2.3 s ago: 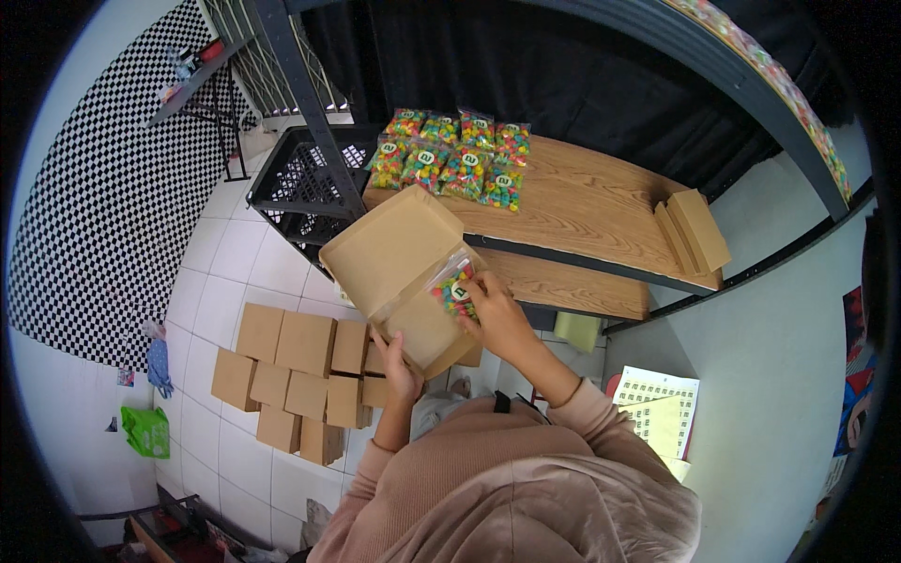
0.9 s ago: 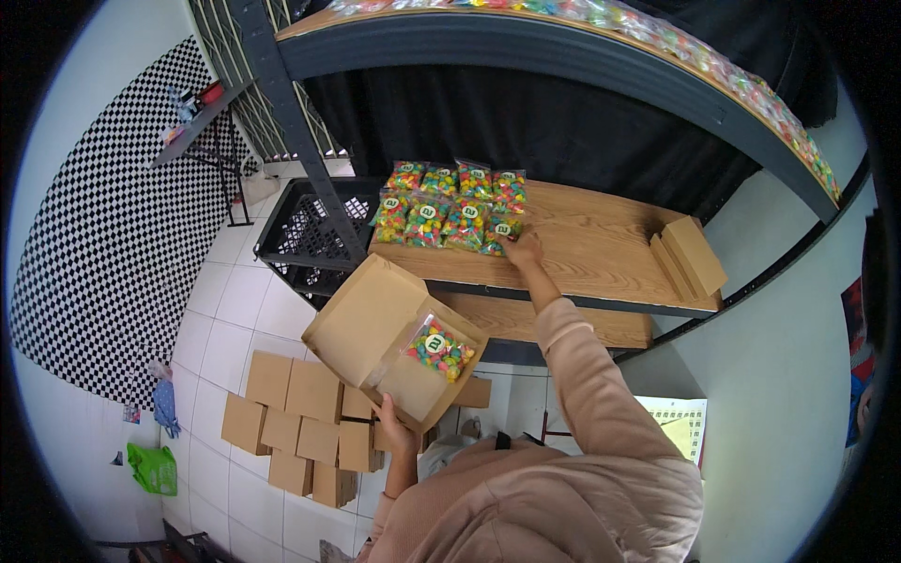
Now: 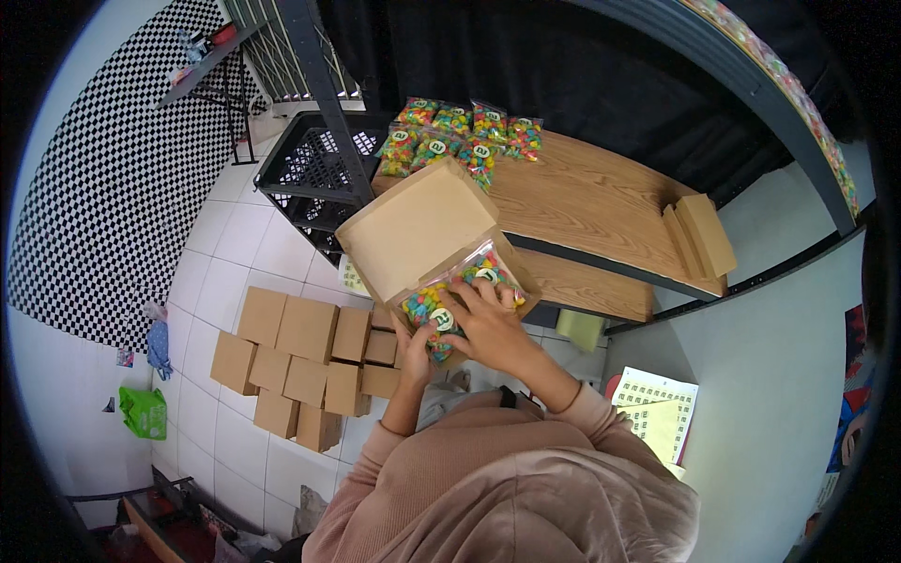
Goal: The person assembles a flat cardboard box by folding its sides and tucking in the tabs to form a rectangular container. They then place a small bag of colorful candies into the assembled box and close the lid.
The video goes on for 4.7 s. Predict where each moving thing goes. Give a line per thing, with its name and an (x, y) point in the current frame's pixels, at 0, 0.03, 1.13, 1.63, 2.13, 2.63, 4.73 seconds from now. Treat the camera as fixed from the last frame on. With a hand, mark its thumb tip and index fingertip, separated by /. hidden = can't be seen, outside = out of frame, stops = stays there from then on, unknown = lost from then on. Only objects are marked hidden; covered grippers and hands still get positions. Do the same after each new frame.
brown cardboard box with hinged lid: (438, 263) (438, 263) (400, 284) (485, 271) (623, 315) (685, 396) (640, 454)
clear bag of colorful candies: (490, 277) (490, 277) (443, 296) (523, 302) (645, 352) (686, 440) (617, 473)
clear bag of colorful candies: (434, 318) (434, 318) (403, 329) (471, 316) (588, 336) (660, 395) (661, 455)
clear bag of colorful candies: (524, 137) (524, 137) (524, 137) (569, 226) (637, 344) (691, 421) (618, 453)
left hand: (431, 321)/(407, 293) (432, 322)/(407, 293) (376, 333)/(389, 322) (444, 308)/(459, 299) (579, 325)/(584, 312) (653, 396)/(657, 373) unknown
right hand: (449, 331)/(446, 294) (454, 328)/(452, 291) (534, 136)/(537, 144) (590, 255)/(594, 239) (626, 379)/(637, 372) (651, 434)/(685, 425) (623, 491)/(626, 491)

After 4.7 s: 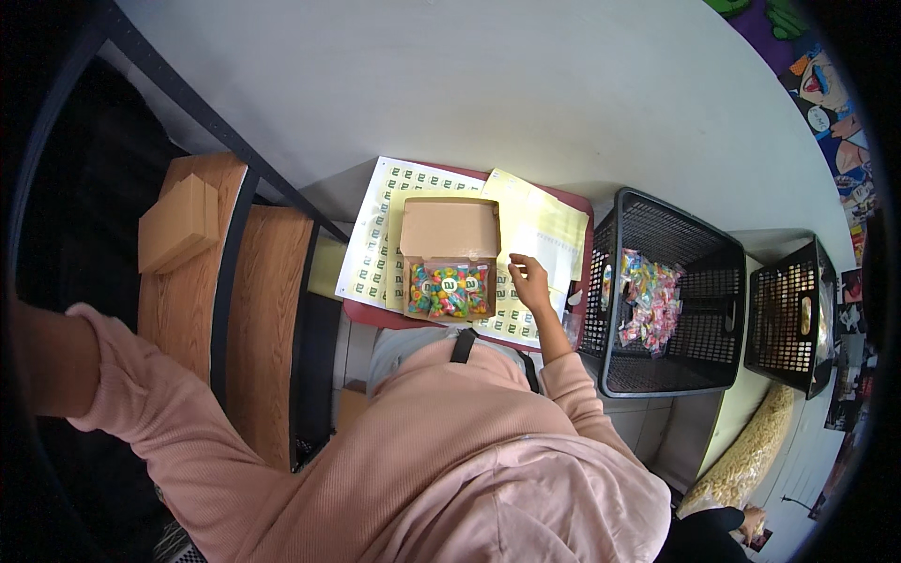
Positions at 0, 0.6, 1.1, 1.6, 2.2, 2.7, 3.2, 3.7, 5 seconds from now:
brown cardboard box with hinged lid: (450, 262) (450, 262) (450, 262) (451, 260) (452, 292) (454, 281) (465, 256) stops
right hand: (511, 265)/(512, 256) (510, 272)/(511, 262) (504, 259)/(511, 252) (500, 243)/(504, 226) (508, 291)/(503, 279) (499, 289)/(496, 299) (509, 270)/(505, 279) (510, 268)/(509, 276) (513, 266)/(512, 275)

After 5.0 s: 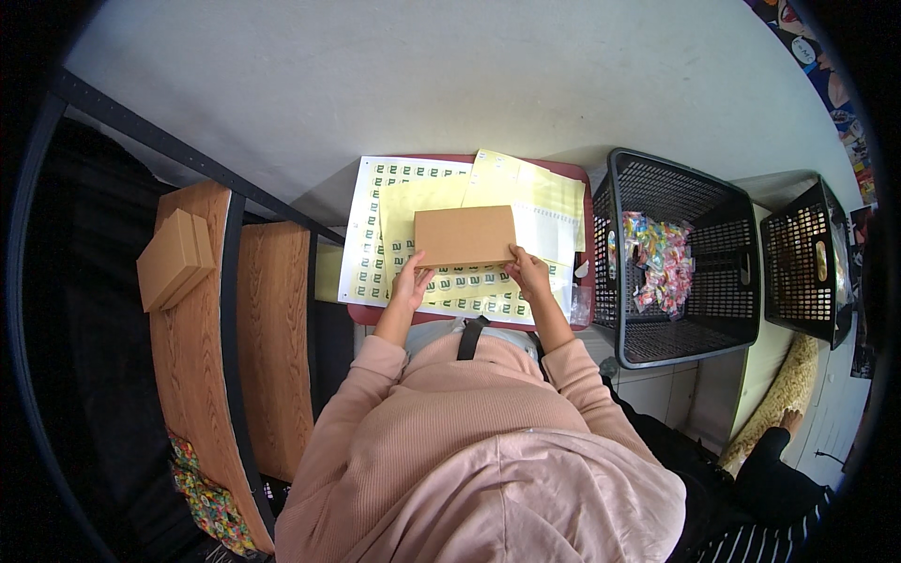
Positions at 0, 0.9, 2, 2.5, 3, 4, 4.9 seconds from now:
small round logo sticker: hidden hidden hidden hidden hidden (422, 265) (389, 262)
left hand: (422, 252)/(422, 253) (423, 251)/(424, 257) (424, 249)/(424, 259) (424, 245)/(423, 256) (424, 249)/(422, 255) (422, 262)/(421, 256) (396, 250)/(392, 245)
right hand: (512, 245)/(512, 254) (513, 245)/(510, 249) (509, 244)/(510, 247) (509, 244)/(509, 249) (508, 244)/(510, 249) (446, 264)/(423, 232) (443, 264)/(418, 242)

